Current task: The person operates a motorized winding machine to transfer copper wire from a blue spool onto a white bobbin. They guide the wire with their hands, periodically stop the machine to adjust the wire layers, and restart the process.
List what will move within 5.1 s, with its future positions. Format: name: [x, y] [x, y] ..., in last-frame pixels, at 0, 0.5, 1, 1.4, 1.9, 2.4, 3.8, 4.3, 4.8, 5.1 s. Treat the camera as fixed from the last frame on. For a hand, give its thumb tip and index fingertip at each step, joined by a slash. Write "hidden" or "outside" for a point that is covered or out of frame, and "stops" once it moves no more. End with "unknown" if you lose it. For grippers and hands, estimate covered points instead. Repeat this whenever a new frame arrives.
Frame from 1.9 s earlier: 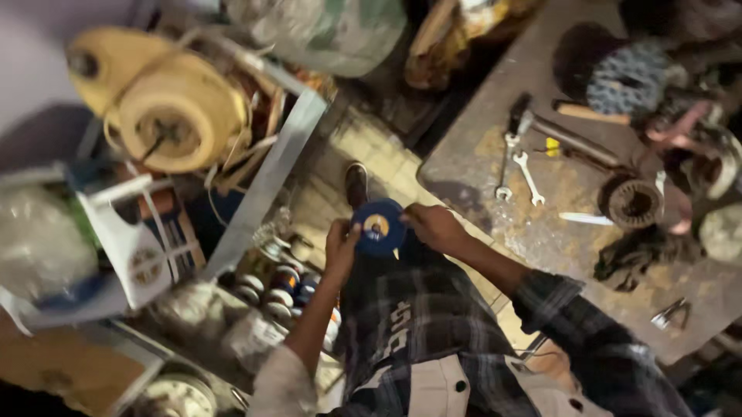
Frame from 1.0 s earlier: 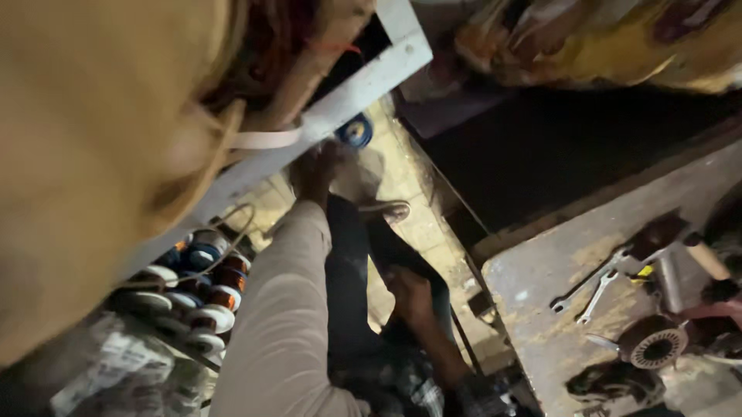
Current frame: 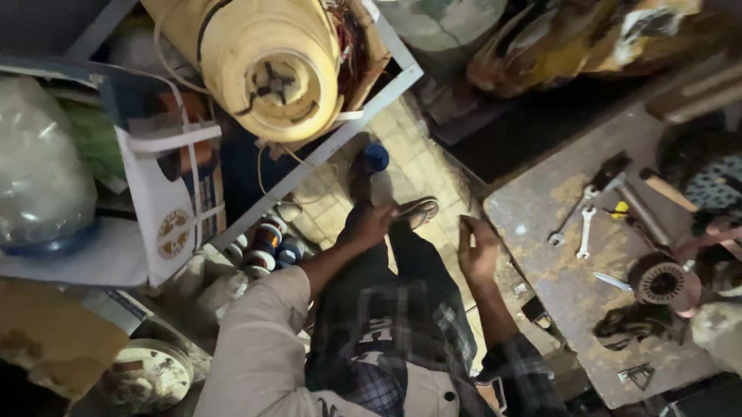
left hand: [399, 209]/[398, 209] [388, 181]/[389, 188] [411, 183]/[414, 195] [435, 175]/[440, 186] [434, 166]/[436, 176] [409, 174]/[404, 186] [400, 171]/[403, 183] [409, 196]/[407, 207] [475, 163]/[473, 180] [588, 66]/[572, 101]
right hand: [464, 224]/[466, 216] [469, 249]/[510, 204] [472, 249]/[510, 203] [475, 254]/[510, 210] [474, 259]/[510, 215] [474, 265]/[517, 220] [475, 259]/[516, 215] [473, 256]/[514, 209] [447, 206]/[445, 177] [533, 184]/[526, 172]

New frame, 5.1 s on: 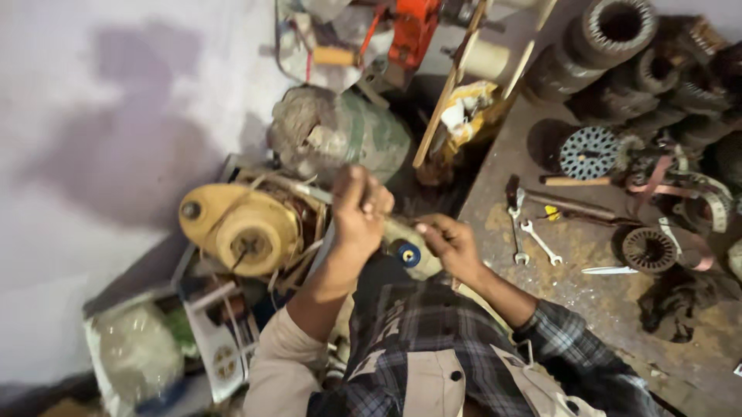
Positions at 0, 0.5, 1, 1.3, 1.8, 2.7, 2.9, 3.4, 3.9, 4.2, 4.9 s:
wooden winding arm with two white bobbins: [470, 52] [470, 52] [497, 21] [496, 15] [516, 30] [498, 16] [498, 17] [498, 19] [508, 6] [506, 34] [509, 31]
orange winder crank with wooden handle: [339, 56] [339, 56] [339, 56] [339, 56] [339, 56] [339, 56] [339, 56] [339, 56] [375, 29] [370, 61] [366, 50]
left hand: [353, 170]/[365, 184] [443, 132]/[427, 116] [425, 89]/[459, 110] [456, 126]/[455, 94] [428, 120]/[438, 120] [434, 143]/[441, 137] [432, 144]/[438, 140] [432, 138]/[434, 141] [396, 88]/[385, 31] [363, 75]/[376, 30] [348, 68]/[380, 21]
right hand: [422, 229]/[416, 225] [506, 175]/[496, 172] [524, 186]/[515, 182] [488, 167]/[485, 156] [495, 171]/[494, 158] [449, 151]/[455, 141] [443, 160]/[447, 149] [429, 152]/[440, 151] [469, 182]/[464, 169] [441, 191]/[440, 177] [422, 217]/[425, 201]

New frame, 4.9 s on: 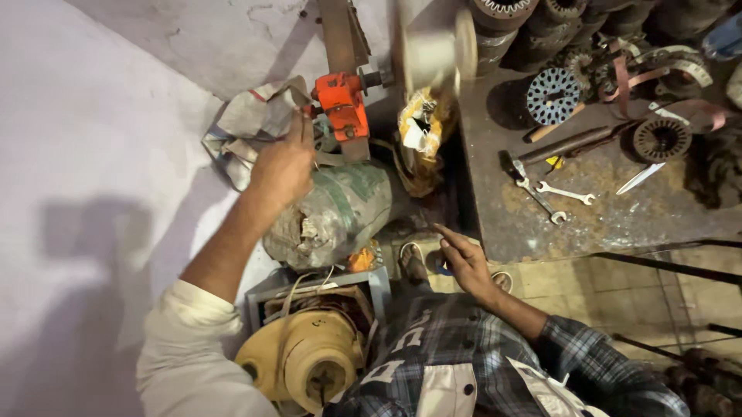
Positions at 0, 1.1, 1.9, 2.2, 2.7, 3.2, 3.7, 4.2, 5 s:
orange winder crank with wooden handle: [305, 145] [313, 142] [311, 127] [281, 124] [316, 152] [310, 99] [289, 52] [283, 115] [287, 52]
left hand: [298, 168]/[300, 115] [330, 152]/[318, 146] [325, 122]/[309, 105] [276, 130]/[268, 84] [331, 165]/[312, 160] [323, 93]/[315, 88] [287, 44]/[264, 2] [272, 107]/[269, 81] [282, 42]/[264, 6]
right hand: [442, 245]/[435, 227] [445, 260]/[434, 239] [447, 260]/[436, 241] stops

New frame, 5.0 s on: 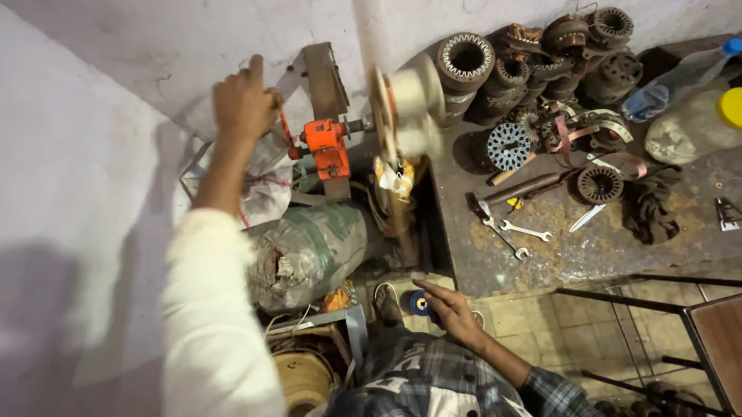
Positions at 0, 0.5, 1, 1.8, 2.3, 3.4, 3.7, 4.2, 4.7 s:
orange winder crank with wooden handle: [274, 102] [272, 163] [299, 188] [279, 183] [299, 175] [275, 103] [299, 184] [288, 136] [267, 110]
left hand: [272, 94]/[258, 62] [259, 178]/[262, 134] [305, 207]/[298, 198] [280, 188]/[272, 178] [312, 191]/[301, 184] [284, 100]/[266, 74] [308, 201]/[296, 200] [301, 124]/[288, 114] [269, 117]/[257, 75]

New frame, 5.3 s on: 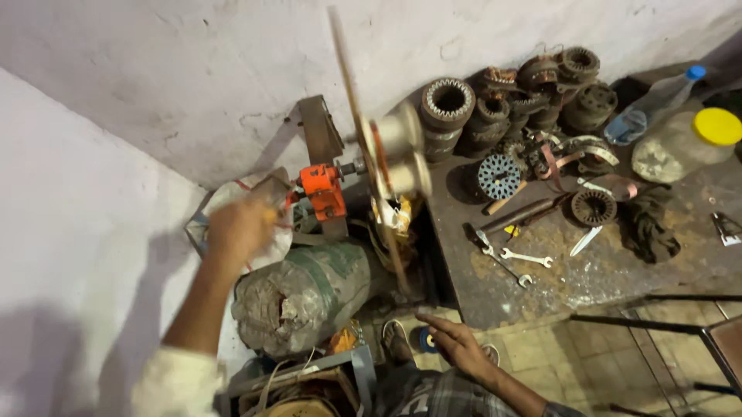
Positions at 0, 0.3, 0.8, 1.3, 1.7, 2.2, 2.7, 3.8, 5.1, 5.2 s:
orange winder crank with wooden handle: [271, 213] [286, 170] [273, 184] [300, 224] [265, 152] [299, 199] [293, 245] stops
dark red-handled cutters: [540, 214] [540, 214] [540, 214] [540, 214] [540, 214] [540, 214] [540, 214] [540, 214] [519, 235] [521, 231]
left hand: [270, 220]/[266, 207] [295, 152]/[270, 123] [265, 176]/[258, 151] [312, 232]/[298, 229] [269, 146]/[253, 123] [308, 201]/[298, 184] [356, 237]/[325, 223] [362, 269]/[379, 271] [510, 248]/[513, 245] [515, 247]/[517, 243]
right hand: [431, 331]/[418, 317] [432, 328]/[419, 313] [432, 330]/[420, 315] [430, 328]/[416, 314] [432, 327]/[419, 314] [428, 323]/[416, 311] [428, 299]/[415, 288] [439, 306]/[441, 283] [513, 281]/[513, 281] [527, 275]/[530, 274]

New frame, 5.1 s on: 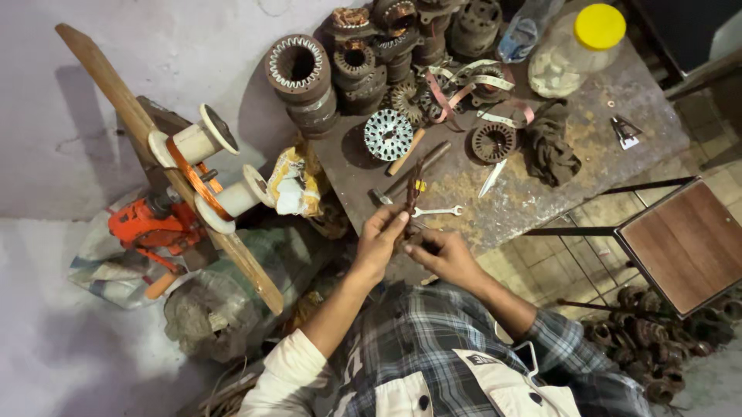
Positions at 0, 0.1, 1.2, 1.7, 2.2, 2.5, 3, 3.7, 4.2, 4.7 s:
wooden winding arm with two white bobbins: [197, 176] [197, 176] [197, 176] [197, 177] [206, 170] [194, 166] [204, 163] [224, 157] [197, 166] [206, 149]
dark red-handled cutters: [413, 195] [412, 192] [429, 154] [429, 154] [429, 154] [429, 154] [429, 154] [429, 154] [429, 154] hidden
left hand: [402, 214]/[408, 208] [404, 214]/[409, 206] [408, 208]/[411, 203] [234, 236]/[216, 236] [234, 229]/[205, 222] [194, 199]/[168, 187] [225, 188]/[219, 175] [195, 204]/[186, 206] [138, 151]/[103, 133] [161, 158]/[141, 142]
right hand: [411, 247]/[414, 245] [422, 239]/[427, 236] [448, 227]/[442, 225] [303, 184]/[297, 174] [238, 161]/[234, 152] [237, 162]/[234, 152] [218, 172]/[221, 168] [237, 169]/[245, 166] [228, 179]/[232, 153] [246, 187]/[259, 169]

